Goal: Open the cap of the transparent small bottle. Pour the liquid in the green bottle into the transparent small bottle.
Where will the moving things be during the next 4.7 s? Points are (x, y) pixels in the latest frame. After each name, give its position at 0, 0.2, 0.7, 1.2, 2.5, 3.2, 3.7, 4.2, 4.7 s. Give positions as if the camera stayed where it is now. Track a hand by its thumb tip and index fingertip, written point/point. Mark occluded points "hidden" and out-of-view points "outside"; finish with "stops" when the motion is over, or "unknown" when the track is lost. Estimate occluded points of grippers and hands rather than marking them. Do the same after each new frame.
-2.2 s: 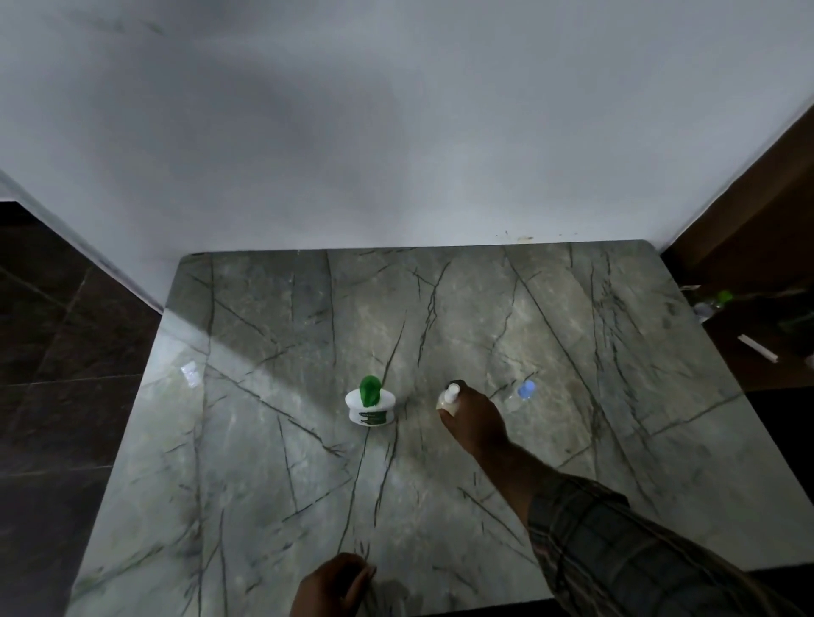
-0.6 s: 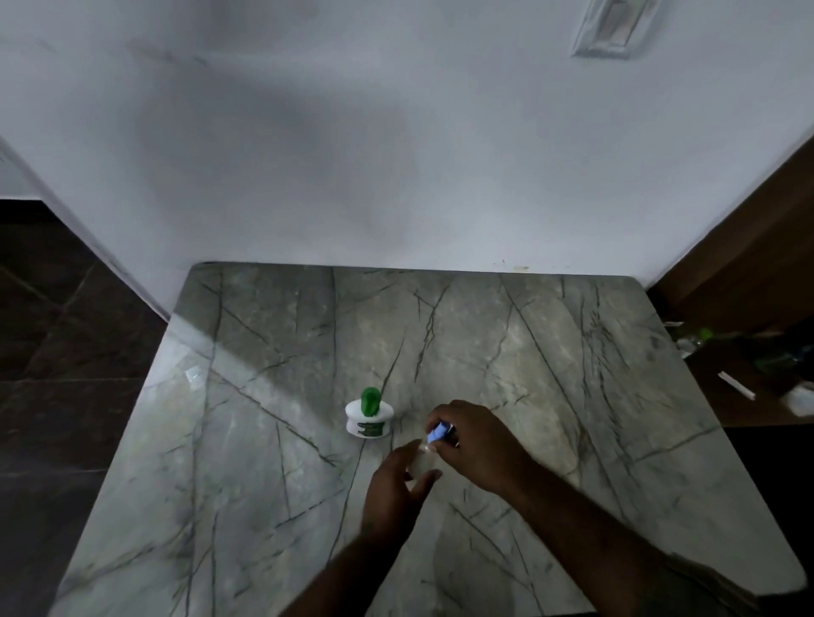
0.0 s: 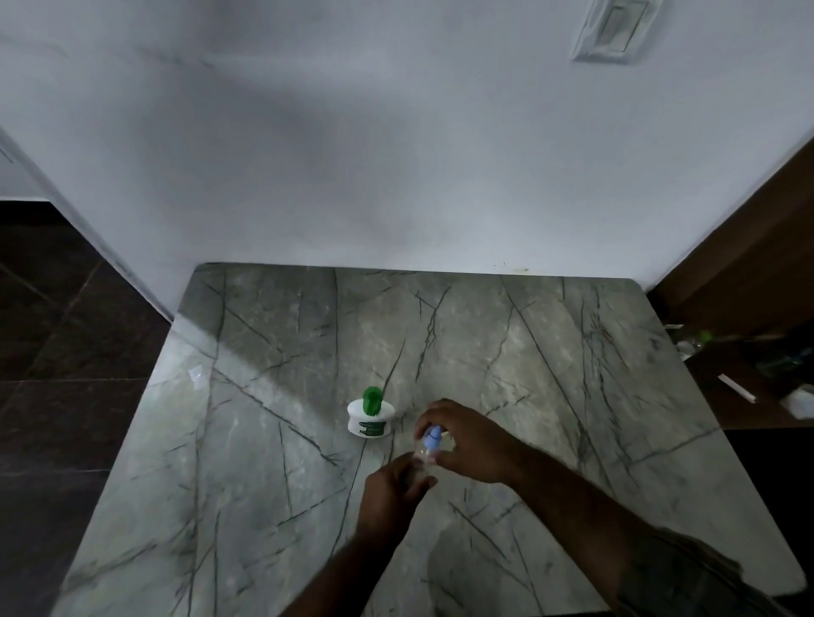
small transparent bottle: (422, 462) (424, 468) (419, 469) (401, 472) (388, 485) (386, 485) (377, 485) (372, 482) (368, 457)
blue spray cap with tube: (432, 439) (441, 436) (440, 433) (537, 400) (491, 426) (447, 480) (442, 445) (443, 446) hidden
left hand: (435, 482)/(432, 465) (438, 487)/(434, 470) (433, 490)/(427, 472) (416, 489)/(412, 471) (401, 497)/(402, 491) (401, 501)/(398, 483) (392, 502)/(385, 484) (388, 499)/(379, 479) (384, 462)/(378, 453)
right hand: (426, 455)/(420, 437) (429, 441)/(437, 445) (440, 435)/(433, 434) (538, 406)/(541, 398) (488, 429)/(496, 418) (442, 493)/(443, 475) (438, 450)/(449, 443) (449, 454)/(462, 441) (364, 393)/(363, 387)

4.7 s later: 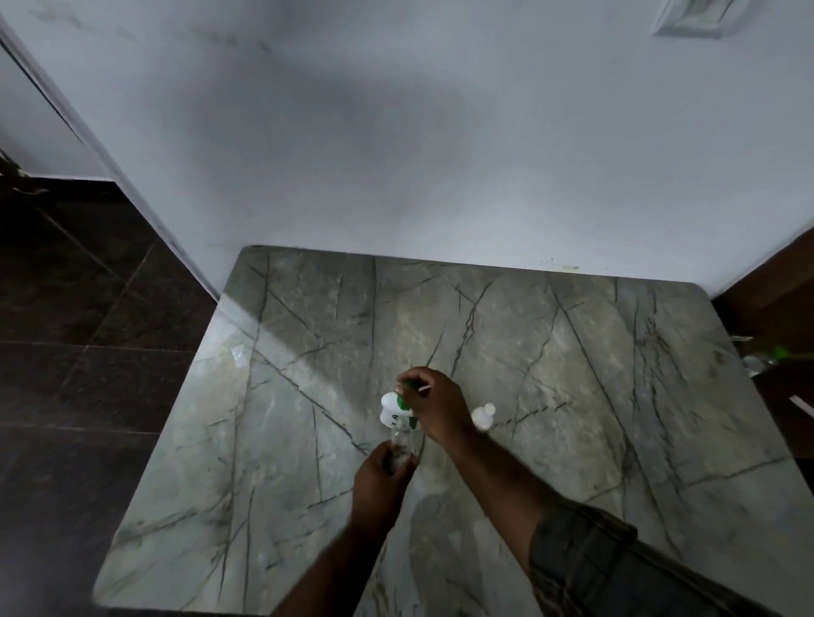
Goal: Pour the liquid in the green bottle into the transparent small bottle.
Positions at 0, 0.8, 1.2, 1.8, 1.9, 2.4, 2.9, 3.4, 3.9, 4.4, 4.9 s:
small transparent bottle: (399, 450) (401, 439) (402, 437) (400, 433) (401, 435) (399, 434) (400, 434) (399, 430) stops
left hand: (416, 457)/(410, 448) (418, 448)/(416, 441) (417, 448)/(413, 442) (418, 446)/(412, 436) (419, 447)/(414, 439) (417, 445)/(413, 443) (417, 444)/(411, 434) (417, 441)/(412, 435) (418, 442)/(411, 434) (417, 442)/(411, 434) (417, 438)/(408, 428)

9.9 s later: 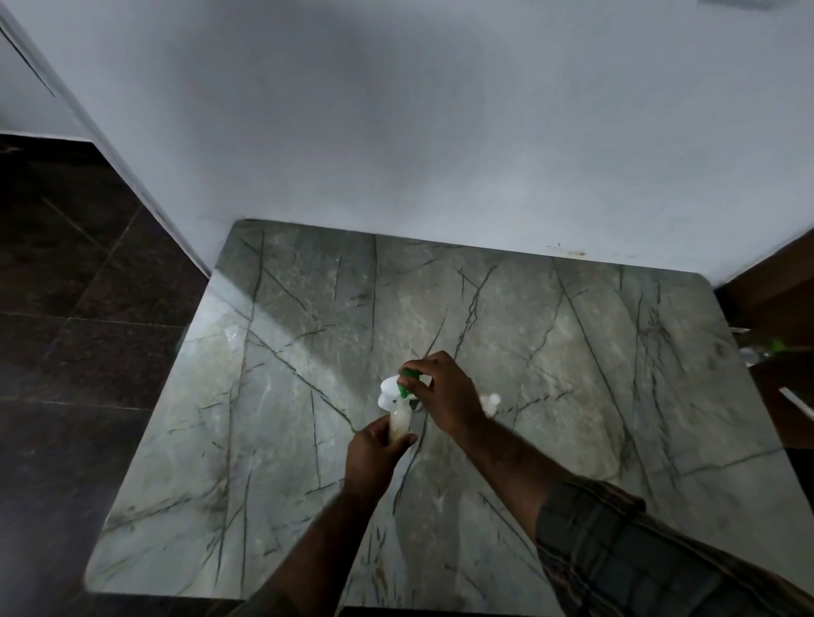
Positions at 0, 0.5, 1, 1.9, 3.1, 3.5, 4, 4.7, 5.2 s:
right hand: (400, 378)/(404, 367) (399, 378)/(404, 369) (399, 378)/(404, 371) (399, 380)/(403, 373) (400, 377)/(402, 367) (401, 377)/(402, 368) (401, 375)/(403, 366) (400, 376)/(402, 368) (408, 365)/(409, 349)

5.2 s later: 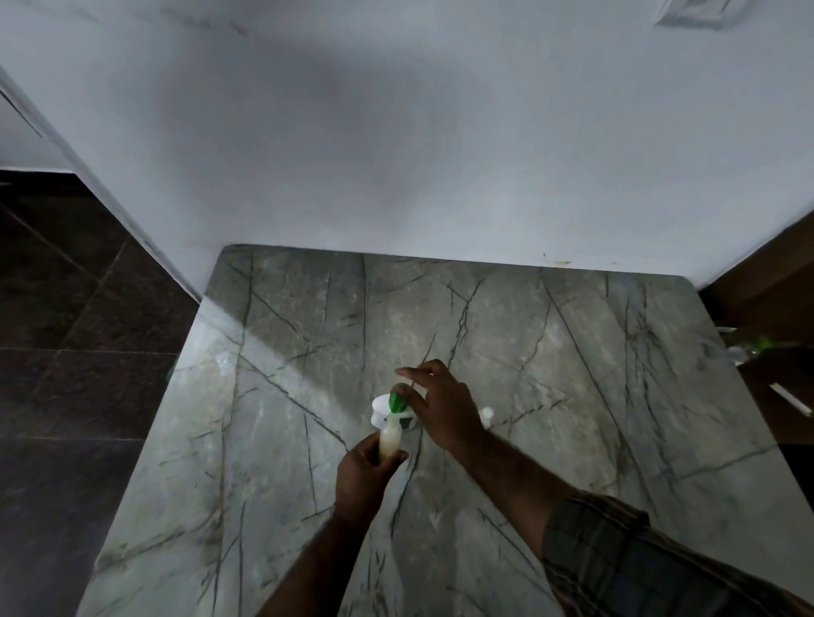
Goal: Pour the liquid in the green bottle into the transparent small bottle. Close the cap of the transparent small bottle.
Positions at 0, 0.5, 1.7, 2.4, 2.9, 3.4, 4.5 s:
small transparent bottle: (389, 440) (396, 436) (403, 438) (402, 443) (404, 445) (405, 445) (409, 450)
blue spray cap with tube: hidden (474, 450) (469, 393) (435, 392) (427, 389) (414, 426) (416, 428)
left hand: (409, 454)/(397, 437) (414, 449)/(402, 436) (420, 453)/(409, 437) (418, 457)/(407, 444) (420, 457)/(409, 445) (420, 457)/(408, 437) (425, 462)/(414, 438)
right hand: (399, 383)/(399, 367) (526, 436)/(526, 436) (466, 403)/(465, 385) (433, 400)/(429, 388) (426, 393)/(424, 387) (414, 431)/(404, 419) (416, 431)/(410, 415)

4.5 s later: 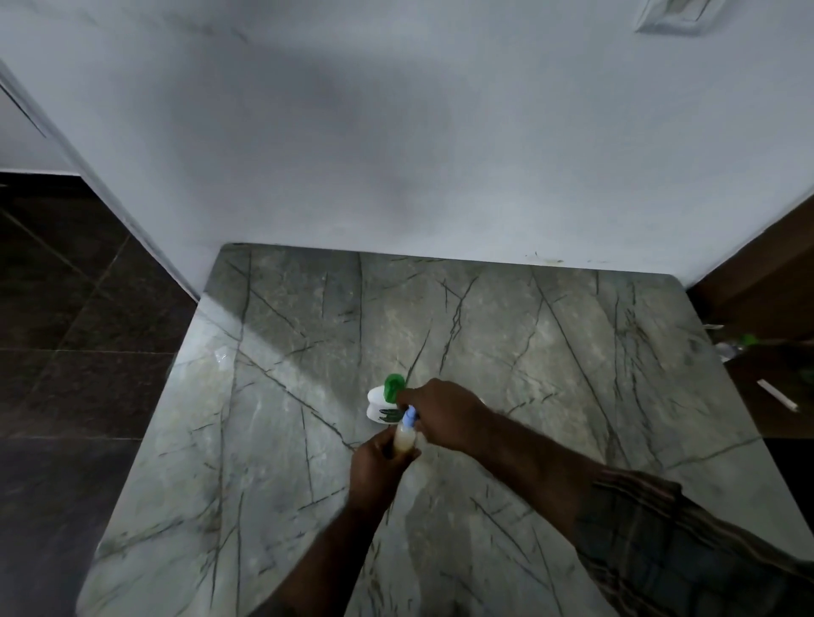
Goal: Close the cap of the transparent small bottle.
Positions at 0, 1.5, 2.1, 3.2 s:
small transparent bottle: (403, 439) (415, 452) (425, 440) (535, 419)
blue spray cap with tube: (410, 416) (428, 433) (431, 422) (539, 407)
left hand: (418, 451)/(408, 428) (427, 472)/(421, 454) (429, 458)/(431, 439) (518, 436)/(520, 416)
right hand: (409, 419)/(403, 405) (408, 435)/(433, 443) (409, 445)/(427, 424) (528, 422)/(533, 408)

